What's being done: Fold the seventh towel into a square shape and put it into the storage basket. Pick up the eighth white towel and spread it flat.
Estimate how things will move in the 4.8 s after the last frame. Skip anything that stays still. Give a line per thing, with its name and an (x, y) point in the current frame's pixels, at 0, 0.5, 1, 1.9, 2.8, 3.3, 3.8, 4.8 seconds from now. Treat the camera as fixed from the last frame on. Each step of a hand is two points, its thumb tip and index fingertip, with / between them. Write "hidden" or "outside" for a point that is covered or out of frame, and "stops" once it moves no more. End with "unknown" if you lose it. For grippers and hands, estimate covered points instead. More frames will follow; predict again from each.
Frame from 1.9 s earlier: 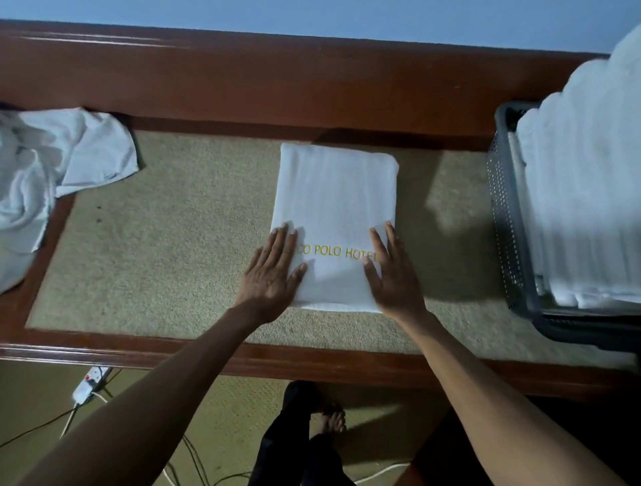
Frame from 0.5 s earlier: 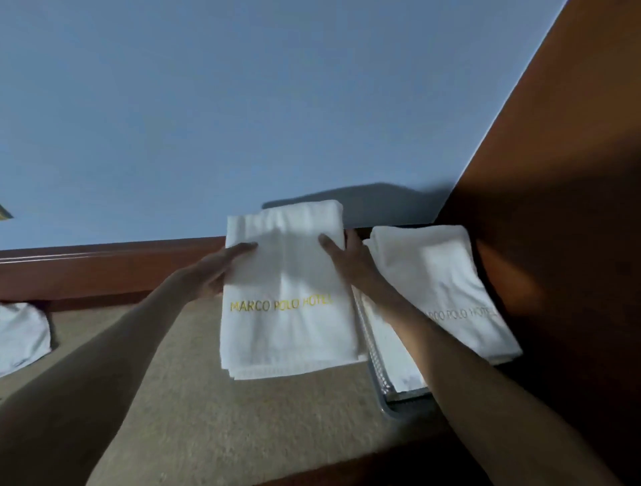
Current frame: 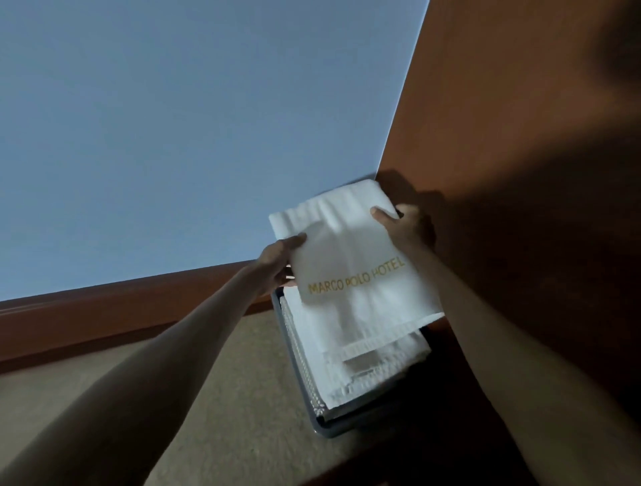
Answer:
folded white towel with gold lettering: (353, 269) (361, 301) (354, 289) stops
left hand: (306, 238)/(307, 251) (335, 285)/(325, 286) (261, 274)/(259, 281) outside outside outside outside unknown
right hand: (373, 207)/(394, 230) (375, 279)/(386, 274) (288, 250)/(289, 252) outside outside outside outside unknown

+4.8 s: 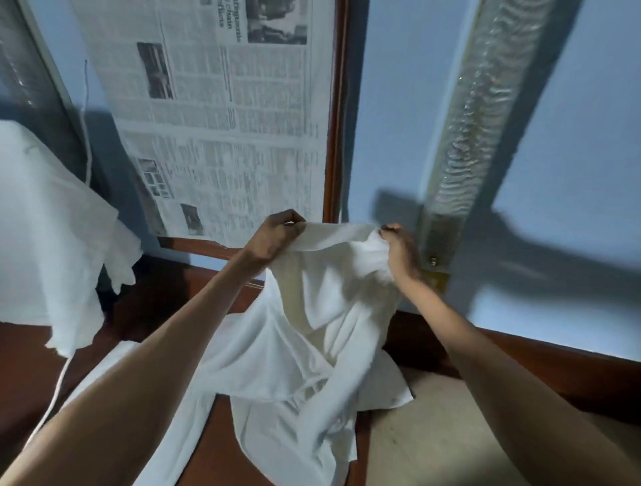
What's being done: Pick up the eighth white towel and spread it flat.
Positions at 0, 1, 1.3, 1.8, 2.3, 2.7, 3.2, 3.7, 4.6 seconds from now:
large white towel: (320, 336) outside outside outside outside (627, 484) (613, 460) (612, 451) (601, 402)
left hand: (303, 226)/(303, 235) outside outside (608, 398)/(604, 404) (598, 387)/(613, 397) (618, 366)/(616, 372) (577, 346)/(579, 359) (604, 317)/(593, 326) (559, 240)/(555, 244)
right hand: (378, 230)/(379, 236) outside outside outside outside outside outside outside outside

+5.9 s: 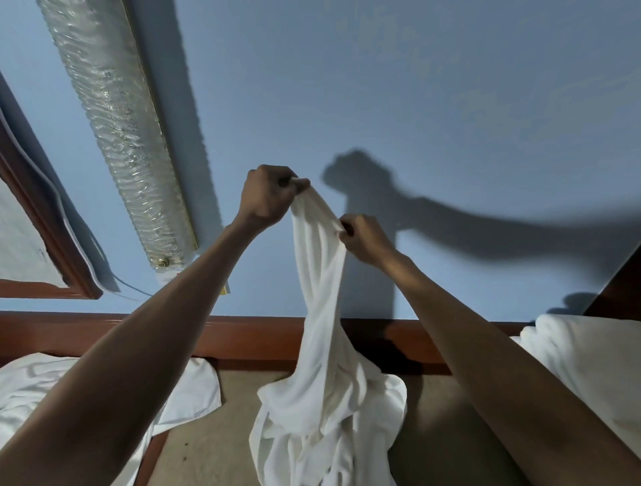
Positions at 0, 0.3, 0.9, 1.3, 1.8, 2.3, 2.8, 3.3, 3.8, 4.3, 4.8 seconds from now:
large white towel: (325, 371) (326, 365) (335, 359) (323, 359) (321, 388) (306, 383) (306, 399) (300, 398) (287, 434) (273, 433) (276, 421)
left hand: (303, 183)/(296, 195) (254, 168)/(252, 180) (311, 220)/(297, 231) (269, 183)/(271, 198) (279, 303)/(282, 278) (246, 268)/(245, 279) (294, 288)/(294, 289) (259, 297)/(258, 291) (254, 291)/(252, 296) (239, 269)/(235, 283) (189, 266)/(190, 280)
right hand: (347, 234)/(351, 239) (353, 253)/(366, 258) (329, 205)/(335, 217) (316, 254)/(321, 256) (282, 276)/(312, 281) (293, 277)/(320, 283) (285, 269)/(321, 278) (299, 279)/(317, 290) (271, 323)/(276, 321) (251, 303)/(263, 320) (274, 319)/(293, 336)

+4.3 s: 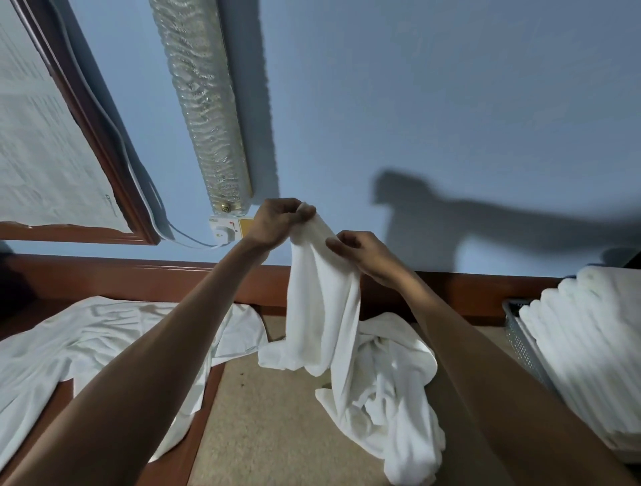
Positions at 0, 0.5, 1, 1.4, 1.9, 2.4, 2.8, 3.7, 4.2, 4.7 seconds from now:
large white towel: (351, 351) (348, 343) (354, 332) (349, 329) (347, 316) (354, 307) (354, 313) (350, 318) (378, 302) (378, 290)
left hand: (314, 208)/(308, 222) (261, 207)/(263, 220) (330, 228)/(326, 235) (275, 191)/(276, 196) (316, 266)/(323, 237) (317, 190)/(298, 210) (328, 256)/(330, 222) (305, 233)/(292, 220) (377, 192)/(361, 206) (361, 213)/(346, 196)
right hand: (327, 240)/(335, 256) (342, 258)/(360, 273) (330, 227)/(370, 234) (339, 281)/(354, 284) (320, 236)/(351, 244) (377, 273)/(384, 278) (349, 216)/(363, 230) (361, 229)/(371, 251) (407, 252)/(416, 244) (430, 200)/(428, 199)

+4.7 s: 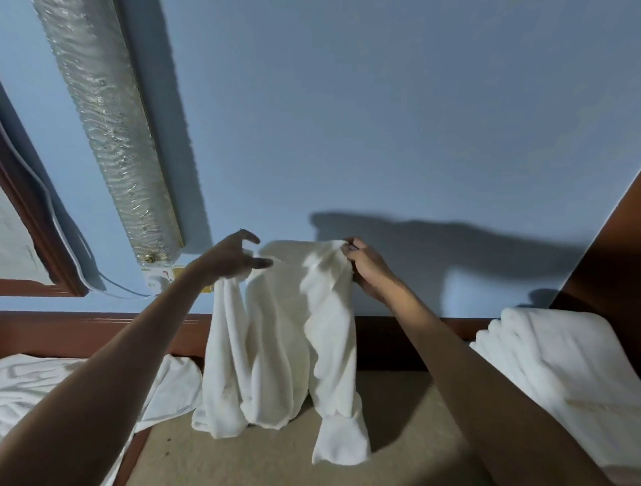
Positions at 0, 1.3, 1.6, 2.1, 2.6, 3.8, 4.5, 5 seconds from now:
large white towel: (290, 341) (312, 362) (309, 360) (320, 395) (314, 401) (142, 431) (130, 453) (136, 459)
left hand: (272, 263)/(262, 247) (319, 268)/(308, 278) (317, 241)/(306, 259) (295, 292)/(303, 293) (298, 316)/(297, 317) (106, 104)/(125, 95) outside outside
right hand: (342, 249)/(337, 249) (331, 262)/(334, 265) (371, 308)/(381, 312) (342, 290)/(341, 286) (316, 308)/(312, 307) (260, 212)/(288, 221) (364, 262)/(405, 253) (439, 207)/(460, 168)

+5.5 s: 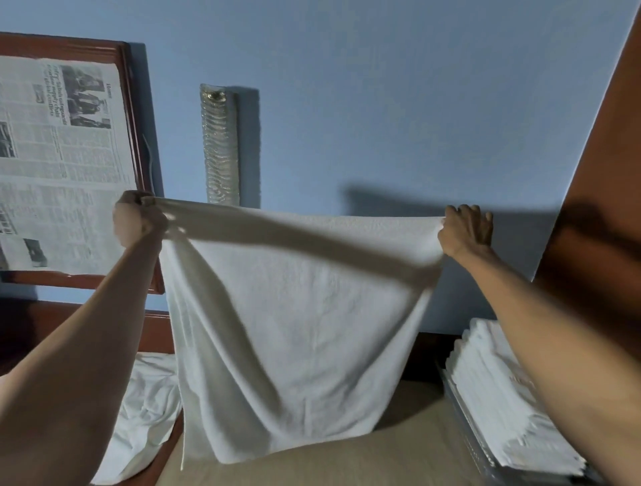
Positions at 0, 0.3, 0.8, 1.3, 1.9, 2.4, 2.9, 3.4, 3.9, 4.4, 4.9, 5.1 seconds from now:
large white towel: (301, 326) (326, 369) outside outside (340, 449) (334, 436) (334, 455) stops
left hand: (142, 205)/(151, 197) (143, 232)/(153, 223) (118, 255)/(136, 232) (158, 369)/(167, 361) (241, 353)/(241, 346) (254, 349)/(252, 341) (303, 373)/(300, 363) (337, 381)/(332, 366) (334, 384)/(329, 371) (275, 373)/(262, 361) (285, 414)/(280, 394) (270, 401)/(269, 384)
right hand: (453, 227)/(453, 220) (491, 249)/(493, 253) (578, 259)/(575, 268) (520, 383)/(513, 381) (440, 372)/(435, 374) (409, 354)/(408, 358) (374, 378)/(376, 371) (373, 384)/(374, 373) (361, 381)/(366, 375) (332, 384)/(335, 374) (312, 406)/(319, 395) (312, 407)/(319, 394)

